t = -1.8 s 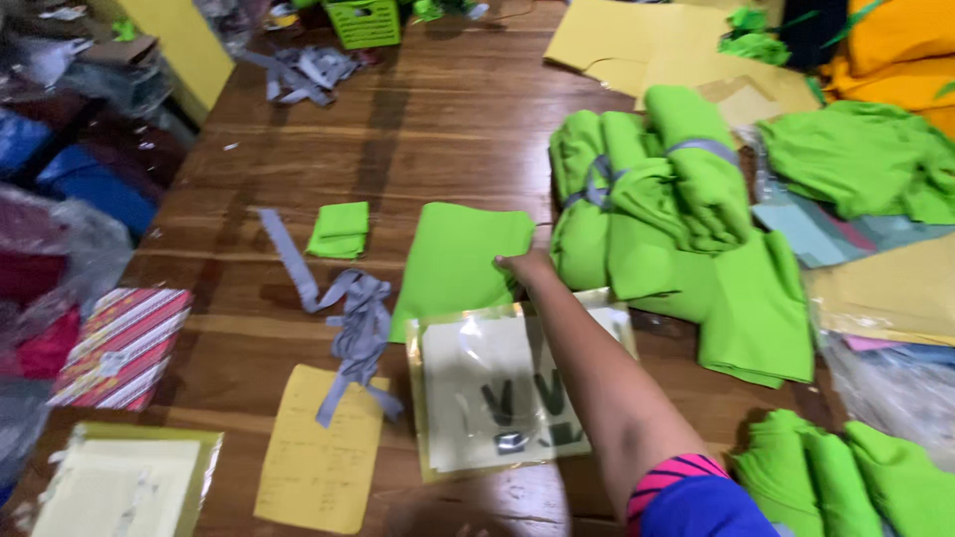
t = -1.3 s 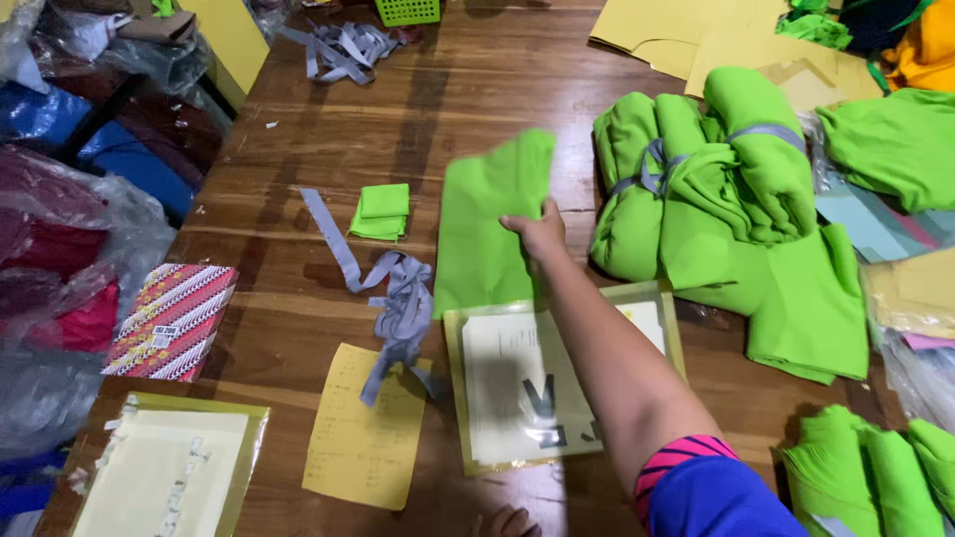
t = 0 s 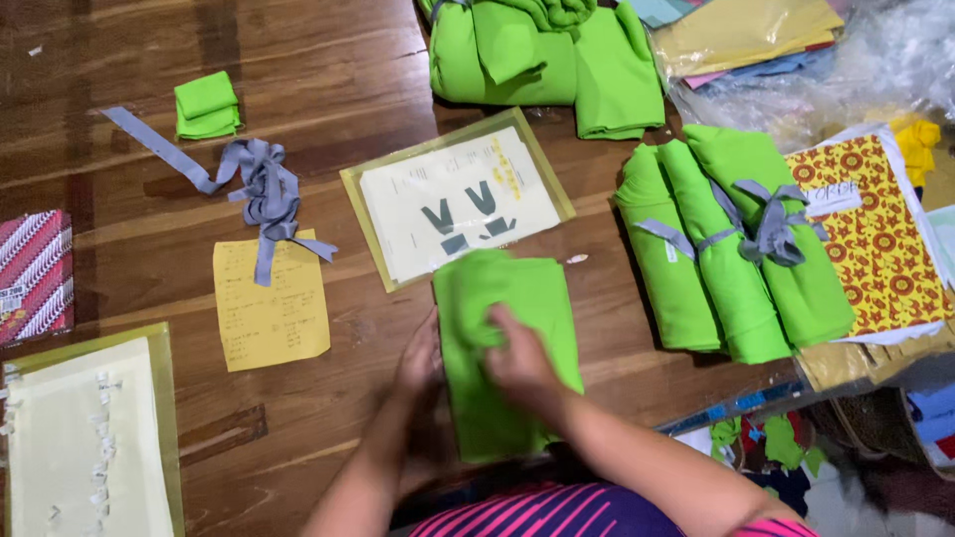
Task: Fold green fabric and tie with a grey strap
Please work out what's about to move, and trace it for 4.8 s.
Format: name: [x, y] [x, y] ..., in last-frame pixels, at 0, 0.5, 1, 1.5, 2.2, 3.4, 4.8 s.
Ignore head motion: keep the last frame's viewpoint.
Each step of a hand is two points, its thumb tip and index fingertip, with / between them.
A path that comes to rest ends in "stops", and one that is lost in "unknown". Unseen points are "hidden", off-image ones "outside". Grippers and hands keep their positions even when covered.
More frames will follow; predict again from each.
stack of green fabric panels: [507, 351] [416, 400] [447, 402] [450, 389] [397, 421] [491, 371] [488, 373]
left hand: [424, 304]/[442, 315] [312, 420]/[339, 394] [291, 484]/[280, 462] [403, 423]/[385, 386] [374, 361]/[393, 374] [428, 399]/[436, 384] [444, 414]/[435, 399]
right hand: [488, 354]/[482, 323] [496, 387]/[519, 317] [601, 344]/[591, 295] [620, 304]/[622, 260] [402, 469]/[377, 415] [449, 435]/[447, 422] [454, 421]/[456, 415]

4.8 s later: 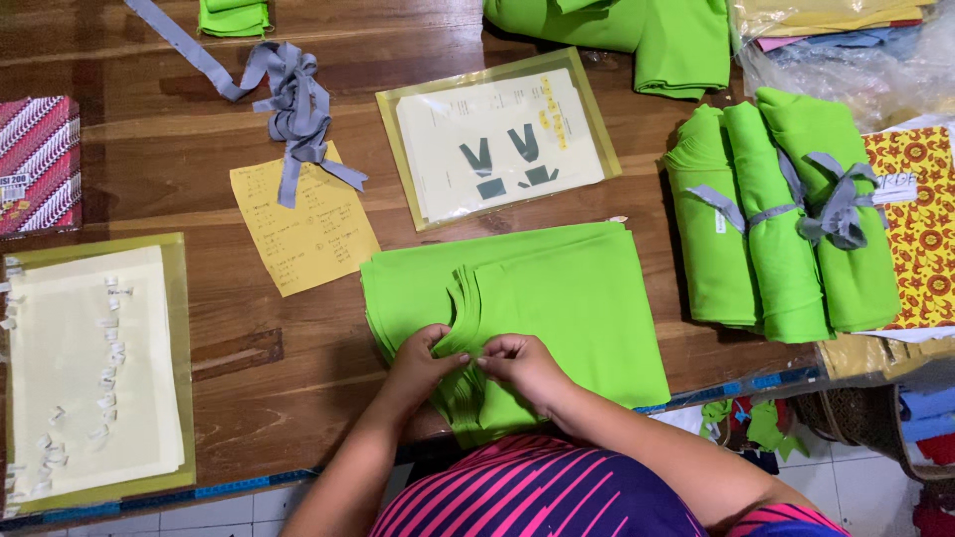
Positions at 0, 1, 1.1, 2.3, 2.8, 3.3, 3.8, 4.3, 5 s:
stack of green fabric panels: [516, 321] [504, 301] [501, 294] [508, 295] [508, 288] [509, 287] [511, 287] [512, 288] [503, 289]
left hand: [469, 356]/[460, 340] [438, 310]/[433, 298] [439, 307]/[433, 295] [439, 297]/[421, 287] [435, 293]/[425, 285] [445, 297]/[440, 290] [446, 300]/[439, 286] [447, 299]/[437, 286] [439, 310]/[416, 282]
right hand: [478, 364]/[480, 358] [511, 286]/[506, 251] [510, 277]/[504, 243] [561, 160]/[561, 160] [512, 299]/[510, 298] [454, 328]/[461, 312] [485, 307]/[488, 305] [475, 314]/[474, 306] [552, 232]/[548, 225]

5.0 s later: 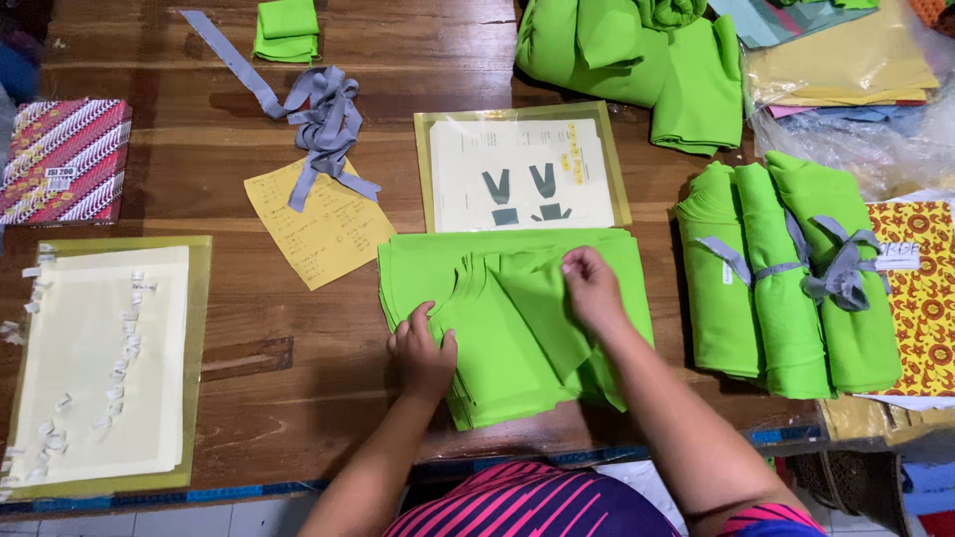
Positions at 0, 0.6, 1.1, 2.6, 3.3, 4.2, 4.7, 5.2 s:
left hand: [450, 335]/[430, 306] [447, 334]/[436, 313] [445, 339]/[433, 318] [442, 332]/[432, 311] [461, 325]/[461, 321] [471, 338]/[464, 318] stops
right hand: [566, 270]/[563, 264] [518, 305]/[510, 275] [586, 191]/[577, 180] [511, 321]/[514, 314] [461, 353]/[473, 327] [477, 344]/[480, 329] [477, 345]/[481, 332] [485, 332]/[483, 329]

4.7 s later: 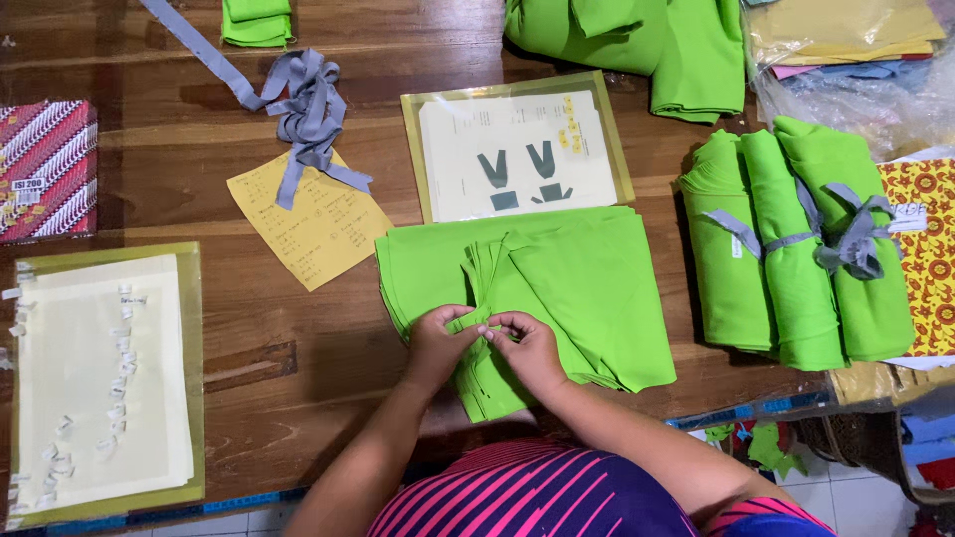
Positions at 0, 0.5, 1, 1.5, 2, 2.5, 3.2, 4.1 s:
stack of green fabric panels: [527, 304] [527, 304] [528, 304] [528, 302] [513, 306] [506, 313] [517, 314] [525, 309]
left hand: [482, 326]/[473, 309] [478, 326]/[472, 311] [473, 325]/[469, 311] [471, 323]/[463, 310] [451, 317]/[443, 308] [447, 328]/[442, 320] [443, 327]/[435, 319] [441, 323]/[441, 315]
right hand: [485, 336]/[489, 323] [492, 323]/[490, 320] [490, 321]/[490, 319] [490, 319]/[490, 317] [612, 224]/[611, 224] [588, 163]/[585, 153] [565, 172]/[564, 171] [492, 319]/[487, 313]

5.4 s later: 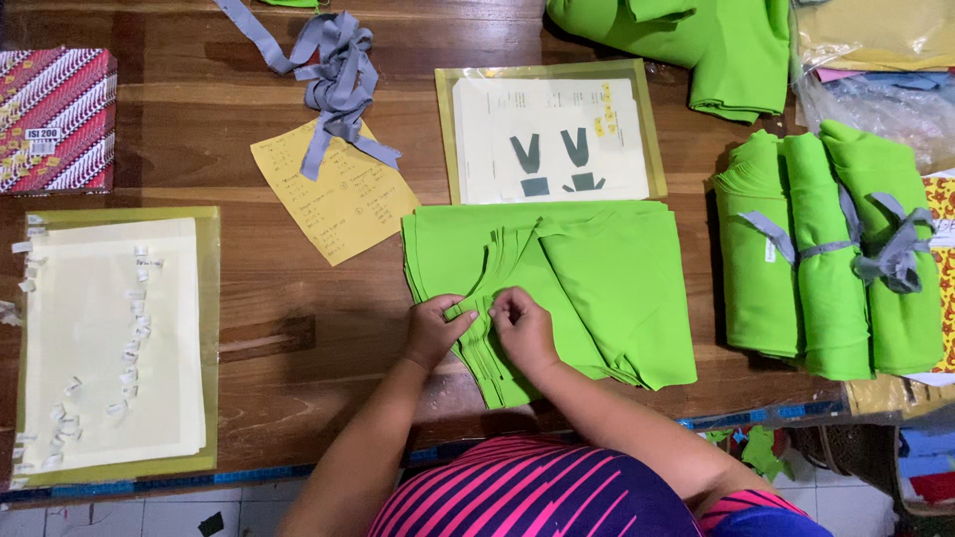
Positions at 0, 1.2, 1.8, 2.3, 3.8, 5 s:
stack of green fabric panels: [549, 298] [550, 298] [551, 298] [550, 298] [549, 297] [532, 308]
right hand: [494, 313]/[494, 308] [556, 292]/[555, 291] [603, 291]/[608, 289] [557, 304]/[565, 293] [577, 289]/[569, 279] [618, 144]/[616, 132]

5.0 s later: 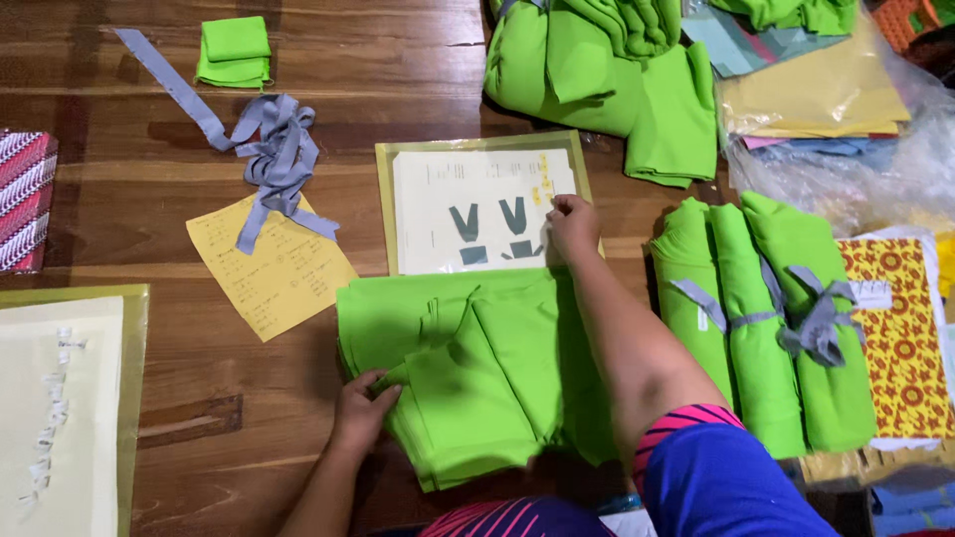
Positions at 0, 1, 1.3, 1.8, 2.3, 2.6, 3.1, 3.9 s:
stack of green fabric panels: [475, 376] [491, 370] [493, 369] [487, 375] [489, 378] [488, 379] [489, 378] [490, 370]
left hand: [398, 388]/[394, 375] [399, 382]/[393, 370] [402, 386]/[395, 374] [439, 394]/[435, 386] [454, 402]/[444, 390] [456, 405]/[447, 393] [457, 404]/[448, 393] [390, 383]/[388, 377]
right hand: [554, 213]/[553, 201] [479, 384]/[474, 382] [465, 374]/[467, 370] [458, 392]/[459, 388] [462, 398]/[462, 394] [464, 403]/[462, 379] [464, 402]/[467, 386] [581, 307]/[568, 305]

